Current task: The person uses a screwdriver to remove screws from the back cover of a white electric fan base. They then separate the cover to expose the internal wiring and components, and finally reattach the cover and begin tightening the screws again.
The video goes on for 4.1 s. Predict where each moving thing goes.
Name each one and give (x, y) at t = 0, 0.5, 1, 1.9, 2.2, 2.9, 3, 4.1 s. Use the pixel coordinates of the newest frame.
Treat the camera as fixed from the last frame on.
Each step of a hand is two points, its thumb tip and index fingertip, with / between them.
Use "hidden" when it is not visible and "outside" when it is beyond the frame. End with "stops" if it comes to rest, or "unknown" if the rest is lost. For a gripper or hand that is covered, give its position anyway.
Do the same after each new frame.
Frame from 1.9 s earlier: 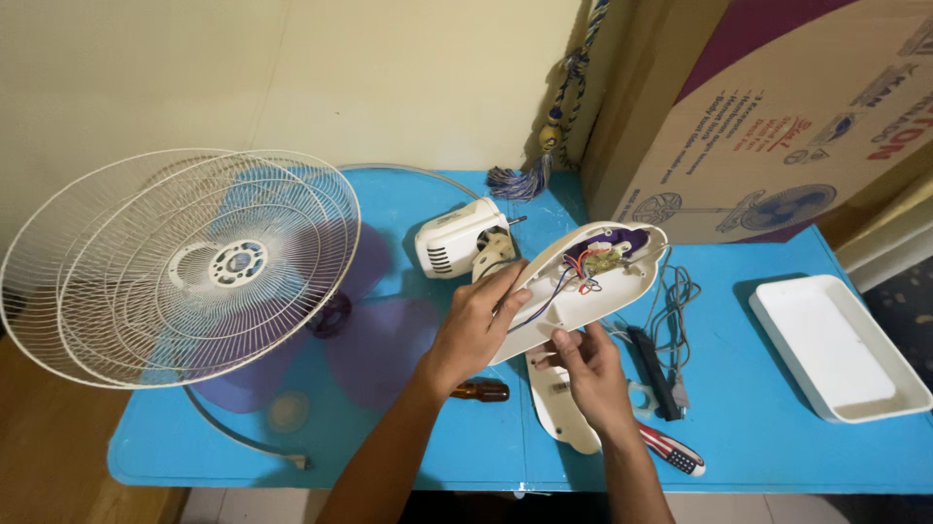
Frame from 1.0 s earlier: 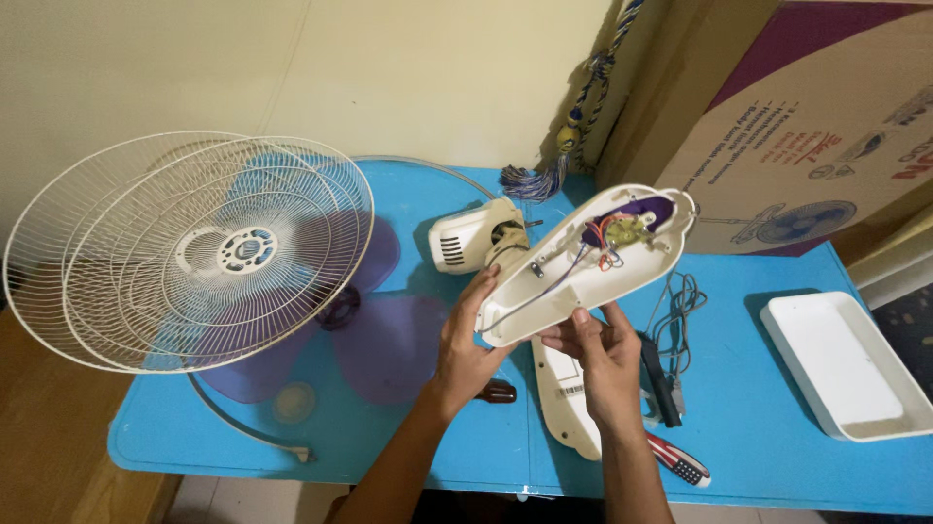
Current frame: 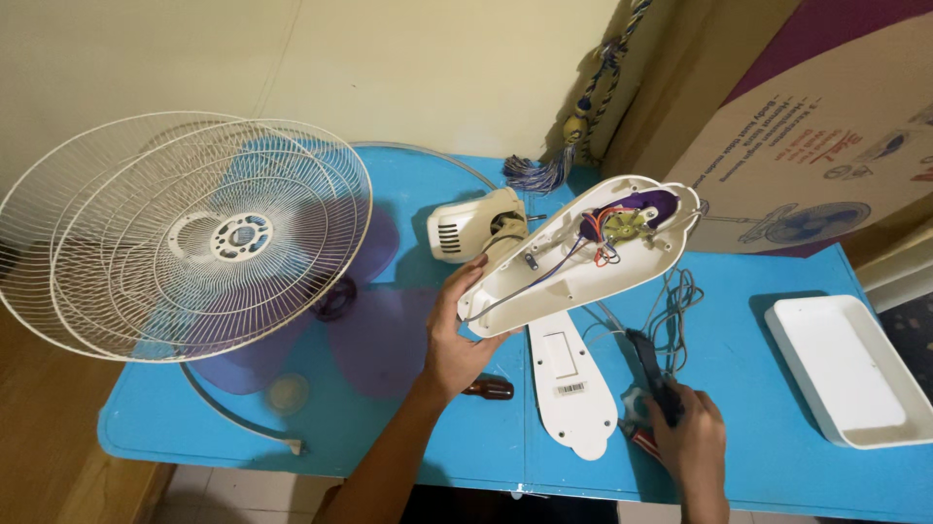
white fan base with motor: (583, 253) (581, 250) (580, 254) (575, 266) (572, 273) (573, 277) (572, 278) (577, 287)
left hand: (522, 324)/(479, 266) (520, 324)/(478, 265) (519, 327)/(476, 268) (515, 335)/(477, 274) (514, 338)/(478, 278) (512, 341)/(478, 281) (511, 341)/(478, 282) (507, 343)/(485, 289)
right hand: (650, 401)/(672, 382) (652, 397)/(672, 386) (652, 401)/(672, 386) (689, 315)/(701, 284) (691, 247)/(686, 229) (704, 235)/(701, 244) (705, 236)/(701, 244) (707, 241)/(707, 256)

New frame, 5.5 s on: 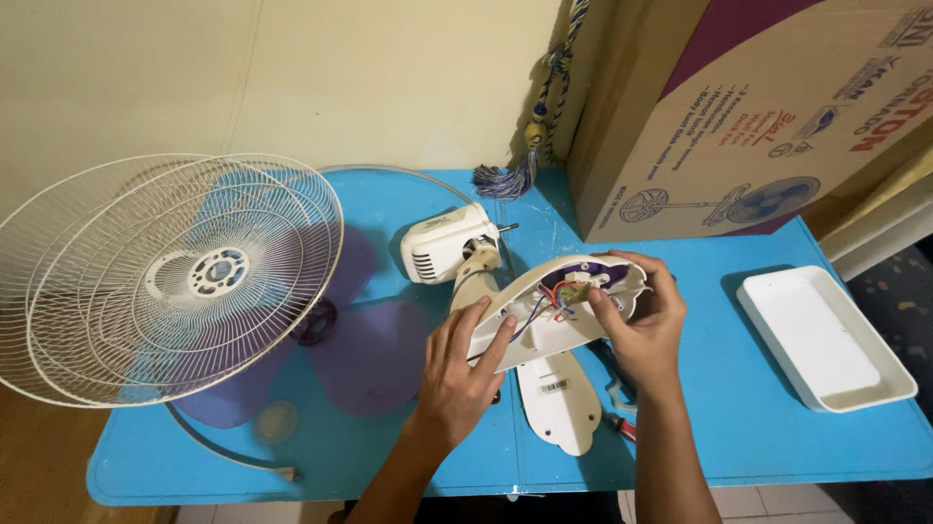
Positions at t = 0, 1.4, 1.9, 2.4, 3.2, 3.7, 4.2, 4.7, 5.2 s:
white fan base with motor: (551, 306) (550, 306) (551, 308) (553, 308) (550, 305) (548, 288) (539, 273) (551, 251) (552, 247)
left hand: (500, 369)/(511, 317) (497, 365)/(505, 311) (499, 364)/(506, 312) (496, 365)/(505, 313) (494, 360)/(495, 305) (498, 348)/(464, 295) (493, 332)/(435, 291) (489, 323)/(448, 279) (495, 321)/(450, 276)
right hand: (591, 290)/(613, 258) (593, 292)/(616, 255) (581, 291)/(604, 264) (580, 287)/(603, 267) (578, 288)/(604, 264) (634, 343)/(656, 316) (624, 386)/(647, 364) (593, 402)/(600, 385) (561, 416)/(586, 381)

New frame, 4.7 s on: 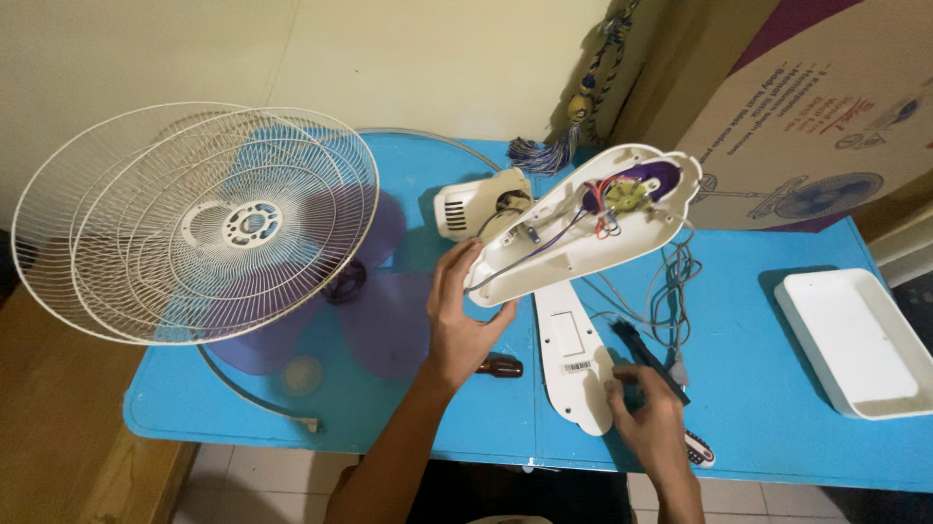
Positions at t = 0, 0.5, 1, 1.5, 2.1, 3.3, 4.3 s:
white back cover plate: (573, 355) (573, 355) (562, 352) (560, 350) (584, 348) (648, 424) (606, 270)
right hand: (610, 383)/(619, 367) (576, 395)/(604, 363) (551, 405)/(598, 358) (547, 409)/(598, 348) (582, 424)/(623, 353) (733, 384)/(729, 386) (745, 214)/(756, 196)

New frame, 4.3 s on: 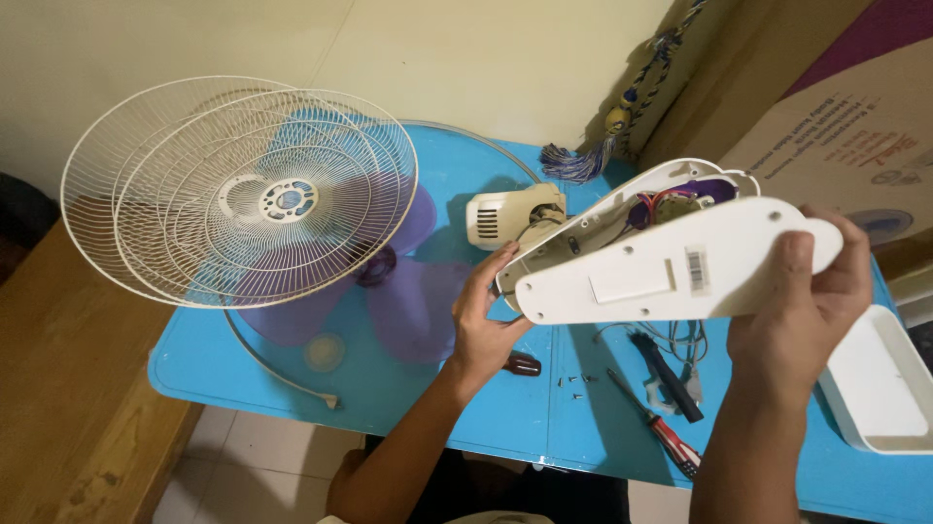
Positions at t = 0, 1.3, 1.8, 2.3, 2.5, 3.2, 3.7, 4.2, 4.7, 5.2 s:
white fan base with motor: (620, 221) (618, 233) (619, 235) (619, 239) (618, 241) (620, 246) (619, 249) (611, 261) stops
white back cover plate: (678, 266) (640, 244) (633, 245) (632, 248) (631, 247) (631, 252) (632, 255) (625, 266) stops
left hand: (549, 305)/(509, 247) (550, 315)/(508, 256) (551, 318)/(508, 258) (550, 315)/(508, 262) (551, 315)/(508, 263) (550, 319)/(512, 268) (529, 301)/(504, 249) (539, 297)/(520, 259) (535, 297)/(519, 262) (535, 301)/(503, 256)
right hand: (798, 232)/(809, 216) (717, 201)/(755, 190) (711, 204)/(742, 185) (706, 202)/(749, 173) (704, 200)/(747, 170) (705, 220)/(716, 188) (706, 223)/(722, 197) (695, 241)/(716, 208) (670, 268)/(704, 216) (659, 268)/(688, 232)

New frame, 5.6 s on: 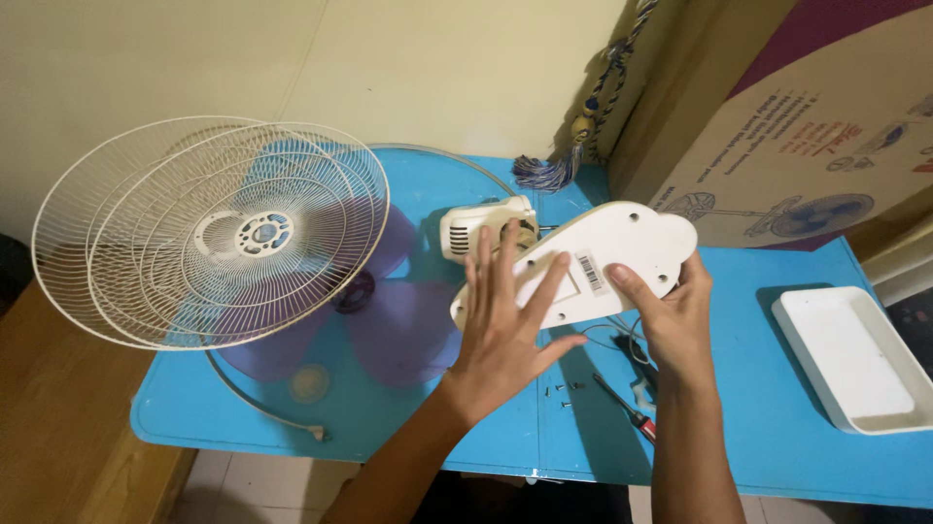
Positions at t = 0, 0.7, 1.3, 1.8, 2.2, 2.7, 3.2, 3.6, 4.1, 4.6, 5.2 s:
white fan base with motor: (569, 268) (569, 277) (570, 274) (570, 280) (569, 279) (570, 283) (568, 287) (554, 315) (546, 346) stops
white back cover plate: (583, 271) (581, 279) (590, 276) (589, 281) (587, 282) (587, 287) (585, 291) (591, 321) (580, 360) stops
small metal screw: (579, 386) (579, 386) (579, 386) (585, 377) (590, 370) (596, 362) (597, 383) (651, 346) (658, 371) (658, 355) (656, 345)
left hand: (583, 342)/(564, 256) (609, 322)/(612, 248) (612, 311)/(615, 242) (613, 319)/(616, 250) (612, 320)/(614, 254) (612, 321)/(614, 259) (608, 325)/(612, 262) (597, 350)/(602, 301) (587, 391)/(585, 358) stops
right hand: (614, 269)/(637, 235) (612, 275)/(638, 232) (658, 391)/(661, 381) (595, 377)/(601, 370) (594, 374)/(600, 367) (593, 379)/(592, 364) (617, 399)/(608, 379) (649, 361)/(649, 348) (664, 366)/(658, 364) (669, 357)/(669, 353) (661, 346)/(673, 342)

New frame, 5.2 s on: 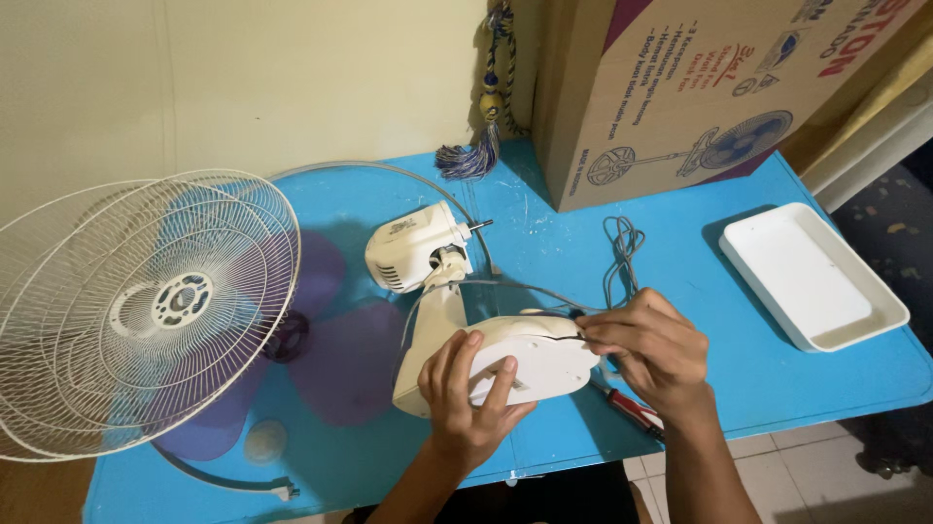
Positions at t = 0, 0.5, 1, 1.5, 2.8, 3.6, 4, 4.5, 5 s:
white fan base with motor: (481, 355) (480, 356) (478, 354) (476, 339) (478, 316) (475, 300) stops
white back cover plate: (518, 364) (518, 364) (518, 360) (510, 338) (497, 314) (496, 298) stops
small metal screw: (583, 335) (577, 324) (575, 317) (587, 277) (585, 361) (587, 337) (566, 313) (563, 299) (563, 302)
left hand: (539, 384)/(509, 362) (539, 385)/(520, 363) (544, 385)/(517, 356) (531, 370)/(510, 325) (530, 339)/(508, 286) (536, 327)/(508, 266) stops
right hand: (586, 338)/(595, 330) (576, 320)/(585, 315) (583, 307)/(587, 308) (604, 269)/(598, 260) (598, 350)/(623, 341) (603, 331)/(617, 318) (591, 317)/(599, 302) (582, 313)/(589, 304) (580, 306)/(594, 301)

